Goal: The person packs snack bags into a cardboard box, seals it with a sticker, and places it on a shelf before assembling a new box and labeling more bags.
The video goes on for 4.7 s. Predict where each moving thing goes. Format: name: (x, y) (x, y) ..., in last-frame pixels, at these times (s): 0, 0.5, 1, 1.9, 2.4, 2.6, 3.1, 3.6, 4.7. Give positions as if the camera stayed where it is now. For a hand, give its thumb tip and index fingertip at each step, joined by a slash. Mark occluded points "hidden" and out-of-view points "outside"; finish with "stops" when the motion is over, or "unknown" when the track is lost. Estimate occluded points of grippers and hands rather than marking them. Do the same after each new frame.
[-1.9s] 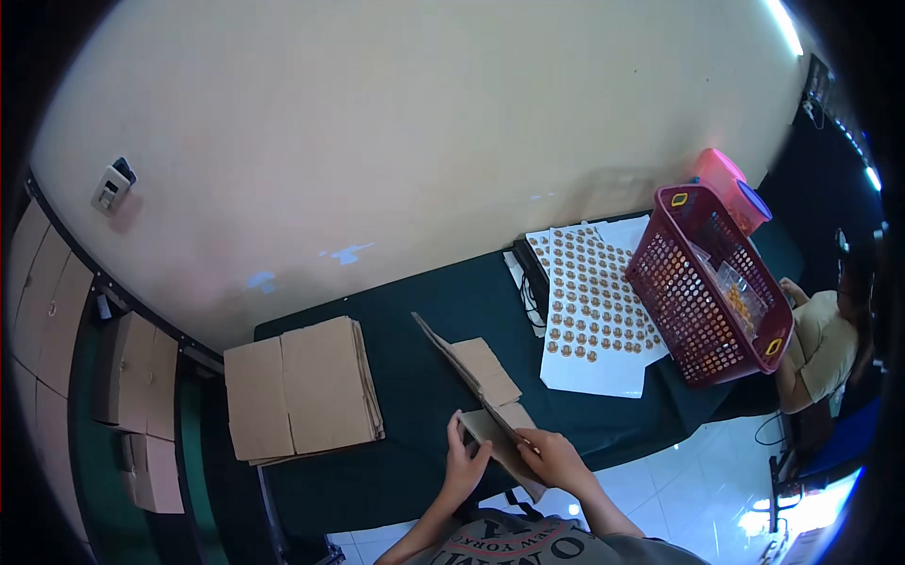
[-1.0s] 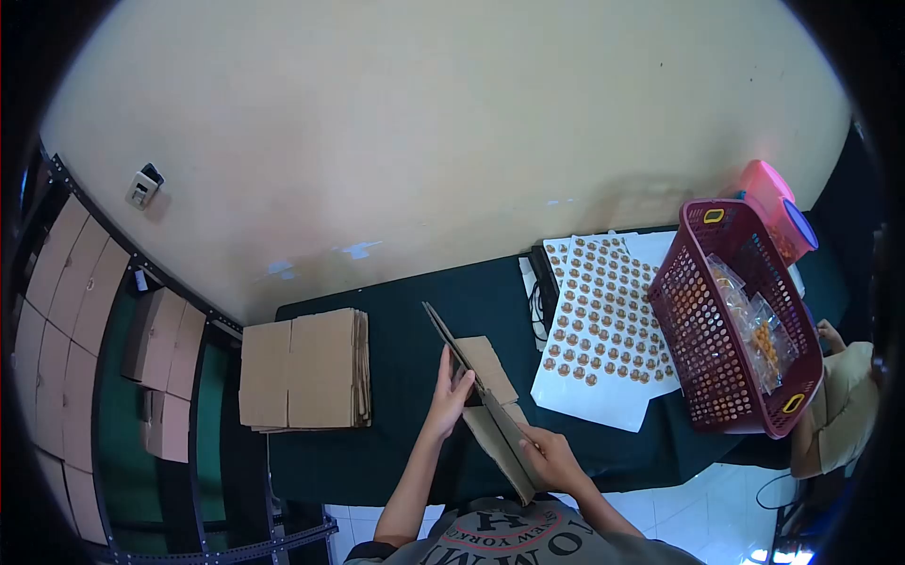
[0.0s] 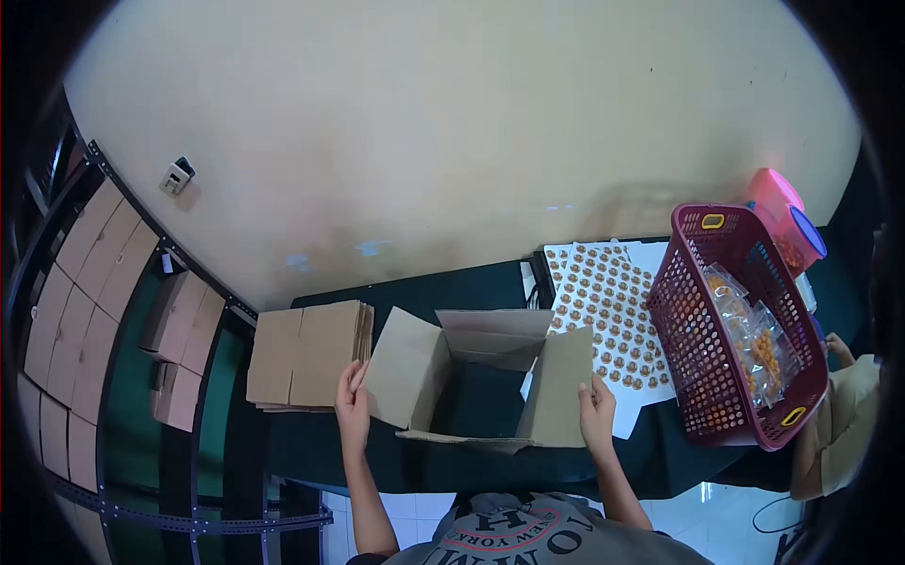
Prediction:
brown cardboard box: (484, 381) (461, 369) (467, 373) (456, 372) (433, 384) (437, 380) (451, 335) (453, 362) (462, 371)
left hand: (362, 389)/(356, 363) (374, 393)/(370, 376) (405, 412)/(410, 410) (399, 420)/(383, 393) (412, 409)/(379, 354) (422, 403)/(380, 355) (420, 400)/(389, 361) (411, 425)/(389, 391) (462, 346)/(451, 347)
right hand: (579, 386)/(580, 370) (544, 361)/(555, 344) (565, 409)/(569, 395) (500, 413)/(495, 408) (505, 343)/(498, 328) (500, 352)/(492, 349) (515, 377)/(506, 376) (507, 403)/(497, 402) (512, 394)/(496, 404)

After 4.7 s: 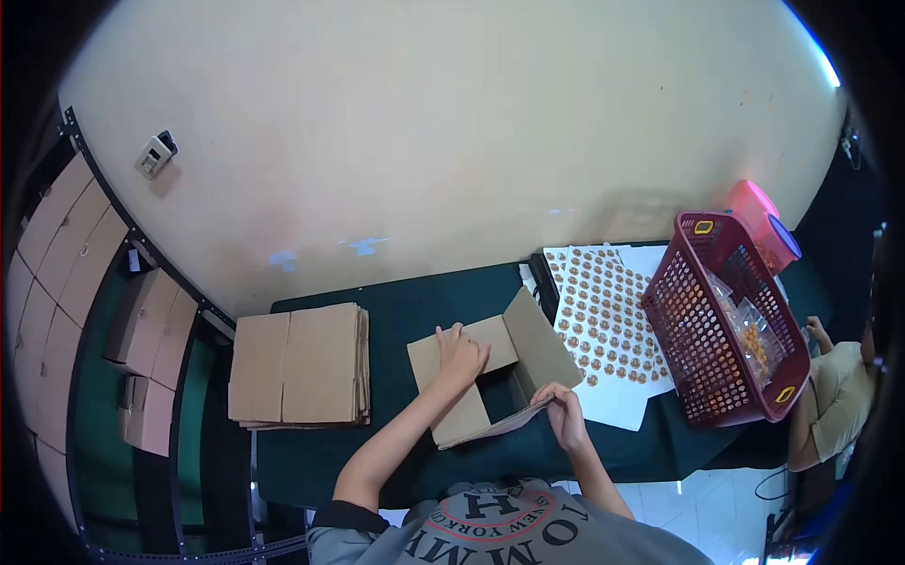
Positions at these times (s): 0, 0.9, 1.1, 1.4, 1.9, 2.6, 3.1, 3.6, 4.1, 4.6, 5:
brown cardboard box: (495, 374) (474, 385) (470, 383) (492, 391) (493, 382) (498, 371) (499, 394) (505, 390) (503, 389) (488, 377) (488, 382)
left hand: (488, 349)/(472, 350) (376, 351)/(386, 361) (383, 354)/(392, 357) (398, 358)/(410, 350) (420, 355)/(426, 338) (446, 357)/(451, 335) (483, 382)/(483, 351) (464, 361)/(439, 349) (464, 371)/(452, 345) (461, 365)/(450, 340) (471, 375)/(468, 360)
right hand: (558, 392)/(541, 404) (531, 399)/(526, 401) (508, 406)/(516, 375) (495, 417)/(500, 379) (498, 356)/(505, 311) (504, 338)/(510, 289) (513, 352)/(512, 316) (514, 384)/(509, 355) (515, 397)/(510, 369) (518, 390)/(526, 350) (501, 410)/(495, 372)

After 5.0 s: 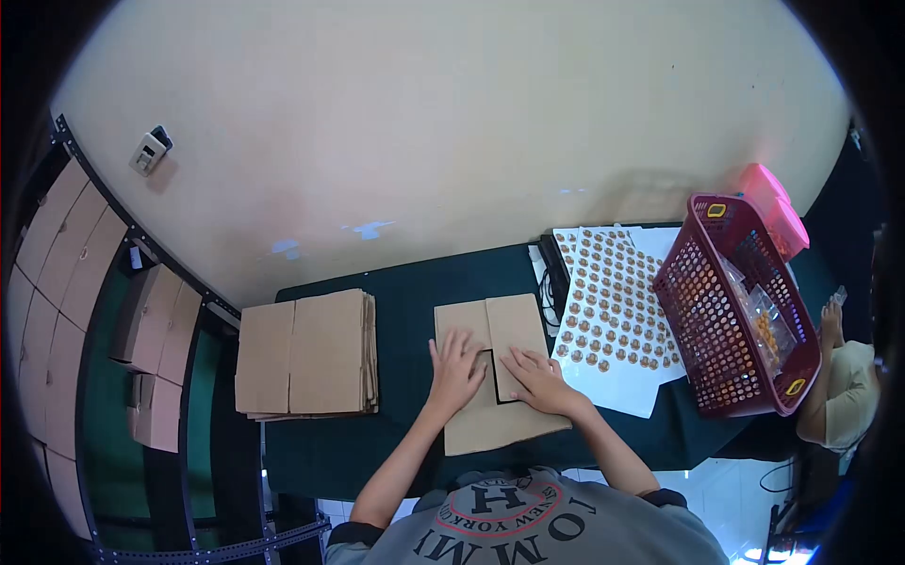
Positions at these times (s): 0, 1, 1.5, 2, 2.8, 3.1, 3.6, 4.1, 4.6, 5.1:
brown cardboard box: (498, 370) (506, 353) (505, 358) (512, 355) (498, 368) (495, 369) (482, 371) (490, 365) (487, 357) (476, 353)
left hand: (481, 363)/(477, 348) (477, 354)/(476, 321) (420, 307)/(428, 284) (460, 356)/(470, 346) (471, 376)/(482, 362) (502, 393)/(505, 385) (489, 393)/(489, 387) (501, 389)/(499, 385) (492, 386)/(497, 381) (489, 389)/(492, 373)
right hand: (511, 399)/(505, 360) (563, 379)/(565, 347) (586, 366)/(577, 351) (585, 363)/(580, 344) (543, 393)/(524, 374) (534, 399)/(526, 372) (503, 439)/(499, 385) (500, 451)/(508, 384) (491, 430)/(505, 376) (466, 419)/(477, 397)

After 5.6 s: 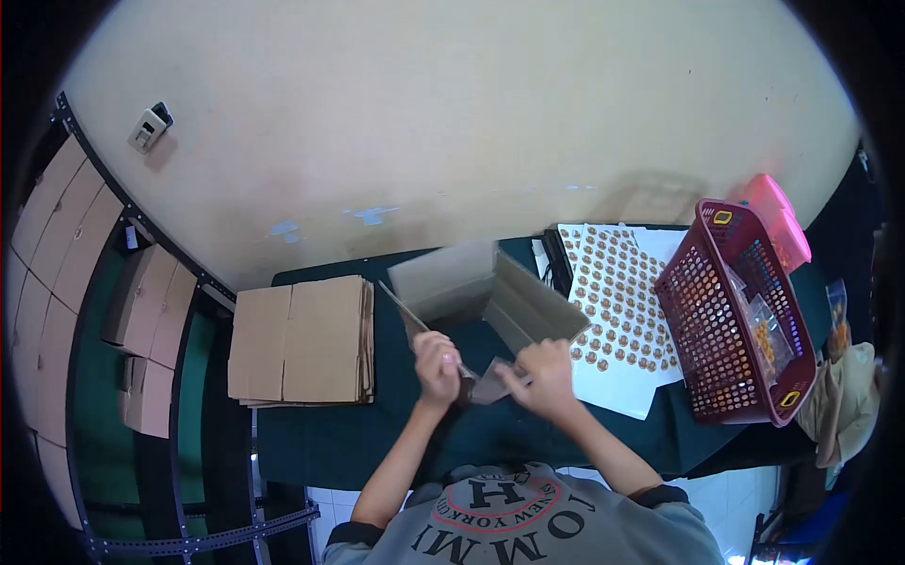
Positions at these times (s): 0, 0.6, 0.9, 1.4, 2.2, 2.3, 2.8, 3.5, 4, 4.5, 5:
brown cardboard box: (481, 322) (511, 330) (520, 340) (506, 336) (509, 342) (509, 334) (513, 343) (498, 352) (496, 348) (489, 352) (485, 339)
left hand: (459, 354)/(462, 359) (479, 383)/(487, 366) (485, 370)/(479, 332) (511, 363)/(500, 328) (493, 355)/(490, 333) (488, 355)/(489, 338) (510, 363)/(493, 315) (504, 360)/(501, 340) (503, 372)/(508, 362) (499, 361)/(509, 349) (504, 357)/(508, 346)
right hand: (504, 371)/(526, 366) (512, 417)/(530, 405) (525, 403)/(530, 384) (494, 275)/(477, 248) (533, 286)/(517, 274) (533, 311)/(521, 303) (542, 348)/(537, 324) (526, 385)/(524, 350) (528, 387)/(526, 349) (506, 434)/(501, 360) (490, 398)/(507, 353)

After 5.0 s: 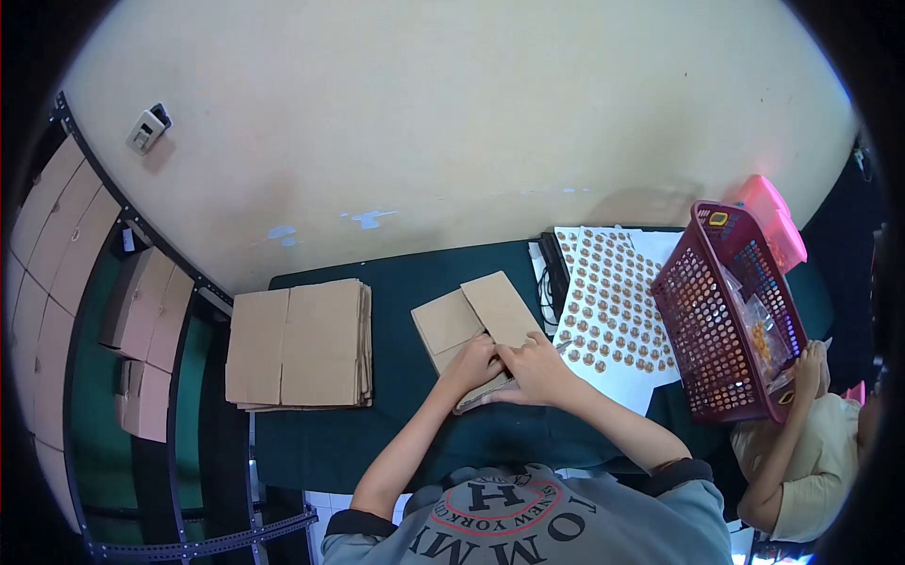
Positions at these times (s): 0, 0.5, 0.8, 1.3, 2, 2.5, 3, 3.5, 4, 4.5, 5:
brown cardboard box: (484, 342) (477, 340) (469, 345) (465, 343) (466, 347) (470, 350) (472, 360) (473, 362) (469, 352) stops
left hand: (503, 359)/(507, 349) (478, 342)/(476, 351) (449, 342)/(455, 357) (449, 345)/(452, 360) (433, 346)/(438, 366) (435, 340)/(436, 330) (464, 366)/(436, 326) (468, 357)/(431, 329) (451, 356)/(412, 311) (466, 386)/(402, 352) (476, 385)/(425, 359)
right hand: (490, 400)/(506, 356) (486, 382)/(510, 363) (482, 375)/(506, 365) (478, 367)/(501, 366) (473, 365)/(496, 364) (469, 371)/(477, 358) (455, 385)/(460, 372) (469, 377)/(467, 372) (477, 378)/(479, 332) (482, 365)/(483, 323) (500, 363)/(529, 340)

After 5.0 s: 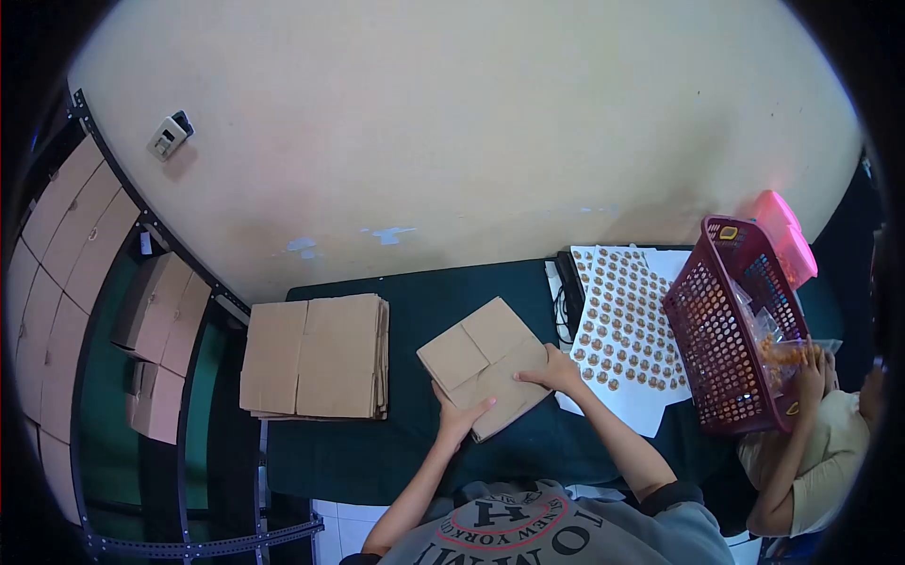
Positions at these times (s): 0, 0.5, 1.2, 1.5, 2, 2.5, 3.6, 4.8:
brown cardboard box: (489, 367) (498, 369) (535, 377) (505, 417) (499, 398) (489, 402) (495, 405) (504, 390)
left hand: (493, 400)/(443, 374) (482, 394)/(449, 370) (453, 399)/(456, 387) (450, 406)/(449, 397) (463, 403)/(442, 384) (440, 403)/(435, 389) (440, 395)/(437, 388) (463, 409)/(443, 393)
right hand: (516, 379)/(545, 356) (528, 388)/(552, 380) (584, 366)/(572, 361) (558, 381)/(554, 376) (493, 398)/(490, 391) (490, 431)/(478, 395) (489, 423)/(487, 386) (533, 386)/(554, 360)

